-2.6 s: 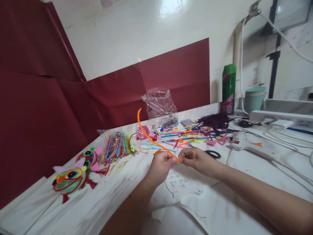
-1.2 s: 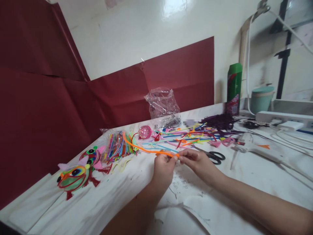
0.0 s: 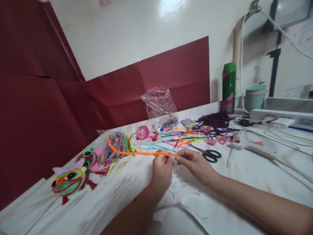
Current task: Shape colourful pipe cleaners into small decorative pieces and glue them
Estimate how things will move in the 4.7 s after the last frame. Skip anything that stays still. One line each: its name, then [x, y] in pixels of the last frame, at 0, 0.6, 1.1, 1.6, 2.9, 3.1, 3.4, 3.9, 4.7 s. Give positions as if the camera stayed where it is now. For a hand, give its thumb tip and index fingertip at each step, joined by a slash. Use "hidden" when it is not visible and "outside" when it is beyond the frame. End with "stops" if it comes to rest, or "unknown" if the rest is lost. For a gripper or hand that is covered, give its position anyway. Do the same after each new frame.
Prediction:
orange pipe cleaner: [141, 153] [167, 133] [143, 151] [165, 139] [147, 149] [146, 150] [164, 141] [149, 147] [169, 139]
left hand: [174, 156]/[175, 158] [179, 165]/[180, 167] [177, 157]/[179, 160] [176, 165]/[180, 168] [175, 158]/[175, 160] [175, 158]/[176, 160] [176, 165]/[178, 168] [175, 158]/[177, 159] [174, 163]/[178, 166]
right hand: [175, 157]/[176, 160] [179, 165]/[181, 169] [177, 156]/[178, 160] [181, 164]/[182, 168] [175, 158]/[176, 161] [176, 158]/[179, 162] [179, 166]/[180, 168] [175, 156]/[177, 161] [179, 164]/[180, 167]

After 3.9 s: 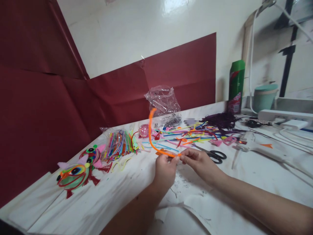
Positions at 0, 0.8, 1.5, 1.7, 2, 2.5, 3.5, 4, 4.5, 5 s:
orange pipe cleaner: [152, 146] [173, 138] [157, 145] [164, 139] [171, 135] [159, 145] [158, 146] [170, 140] [159, 147] [180, 146]
left hand: [178, 157]/[180, 159] [177, 162]/[181, 165] [177, 156]/[181, 158] [177, 158]/[179, 161] [176, 159]/[178, 162] [178, 155]/[180, 158] [178, 155]/[179, 157] [178, 161]/[181, 162] [178, 156]/[179, 157] [178, 165]/[181, 168]
right hand: [179, 156]/[181, 160] [183, 163]/[183, 167] [181, 156]/[184, 162] [182, 161]/[183, 166] [180, 162]/[182, 165] [181, 156]/[185, 161] [181, 154]/[184, 160] [183, 161]/[184, 165] [181, 156]/[182, 161] [182, 165]/[185, 170]

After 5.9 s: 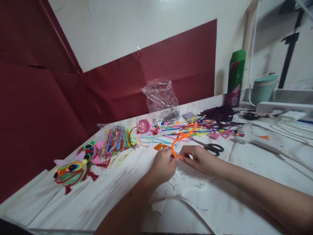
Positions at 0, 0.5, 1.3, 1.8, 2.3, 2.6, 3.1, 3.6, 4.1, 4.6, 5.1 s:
orange pipe cleaner: [176, 140] [166, 140] [161, 139] [176, 142] [163, 140] [166, 140] [164, 138] [170, 137] [173, 136] [172, 137] [181, 145]
left hand: [176, 158]/[179, 160] [177, 155]/[178, 156] [175, 152]/[176, 153] [179, 160]/[178, 162] [177, 151]/[177, 152] [176, 152]/[178, 153] [174, 150]/[176, 152] [174, 150]/[174, 156] [174, 152]/[175, 156] [175, 152]/[175, 156] [175, 158]/[174, 162]
right hand: [181, 158]/[182, 161] [178, 154]/[180, 158] [176, 152]/[178, 155] [180, 159]/[184, 164] [177, 152]/[179, 155] [179, 152]/[181, 156] [178, 153]/[179, 155] [179, 151]/[182, 155] [179, 153]/[181, 157] [179, 152]/[179, 157] [180, 157]/[181, 162]

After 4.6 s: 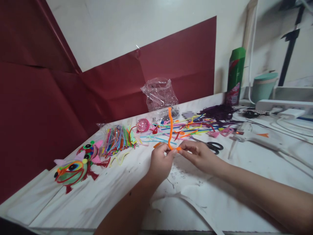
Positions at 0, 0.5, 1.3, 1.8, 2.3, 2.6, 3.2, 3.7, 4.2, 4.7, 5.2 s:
orange pipe cleaner: [171, 136] [180, 144] [177, 148] [165, 147] [177, 149] [167, 146] [176, 148] [167, 147] [169, 148] [162, 147] [164, 148]
left hand: [175, 150]/[174, 154] [175, 156]/[174, 161] [176, 163]/[177, 168] [174, 154]/[175, 156] [173, 164]/[176, 163] [173, 156]/[175, 159] [174, 161]/[174, 162] [175, 155]/[174, 159] [176, 158]/[175, 161] [173, 150]/[174, 154] [175, 152]/[177, 156]
right hand: [178, 151]/[179, 156] [179, 156]/[180, 160] [182, 162]/[183, 169] [175, 151]/[178, 156] [176, 159]/[179, 165] [178, 152]/[180, 159] [177, 156]/[179, 163] [178, 152]/[180, 158] [177, 157]/[180, 161] [175, 152]/[177, 157] [176, 149]/[179, 156]

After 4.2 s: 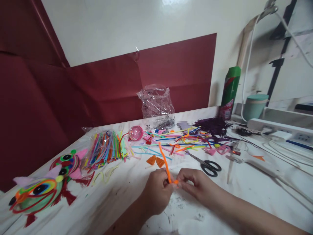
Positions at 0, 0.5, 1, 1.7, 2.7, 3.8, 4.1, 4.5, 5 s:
orange pipe cleaner: [168, 171] [160, 170] [162, 170] [161, 170] [161, 168] [163, 172] [164, 171] stops
left hand: [176, 186]/[174, 189] [173, 176]/[174, 180] [175, 177]/[176, 181] [174, 177]/[173, 180] [171, 176]/[170, 179] [174, 179]/[173, 181] [175, 179]/[177, 184] [173, 180]/[173, 184] [174, 180]/[176, 183]
right hand: [177, 183]/[180, 189] [175, 179]/[176, 183] [176, 175]/[179, 182] [176, 179]/[175, 180] [176, 180]/[174, 181] [176, 179]/[177, 183] [177, 175]/[180, 181] [177, 179]/[180, 185] [177, 176]/[179, 184]

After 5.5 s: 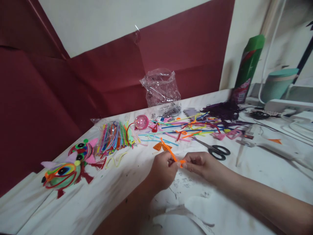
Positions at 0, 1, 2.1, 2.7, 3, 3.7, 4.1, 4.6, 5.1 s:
orange pipe cleaner: [173, 156] [174, 154] [173, 154] [173, 153] [179, 160] [176, 156] [171, 152] [175, 155] [173, 154]
left hand: [177, 163]/[178, 165] [160, 146]/[158, 154] [182, 162]/[181, 165] [180, 161]/[180, 166] [180, 167]/[179, 173] [179, 161]/[179, 169] [177, 157]/[177, 159] [182, 159]/[183, 161] [179, 158]/[180, 159]
right hand: [181, 166]/[185, 170] [184, 156]/[193, 165] [185, 154]/[190, 162] [184, 162]/[189, 168] [187, 168]/[188, 173] [184, 161]/[185, 166] [184, 158]/[182, 161] [183, 160]/[188, 169] [187, 155]/[185, 162]

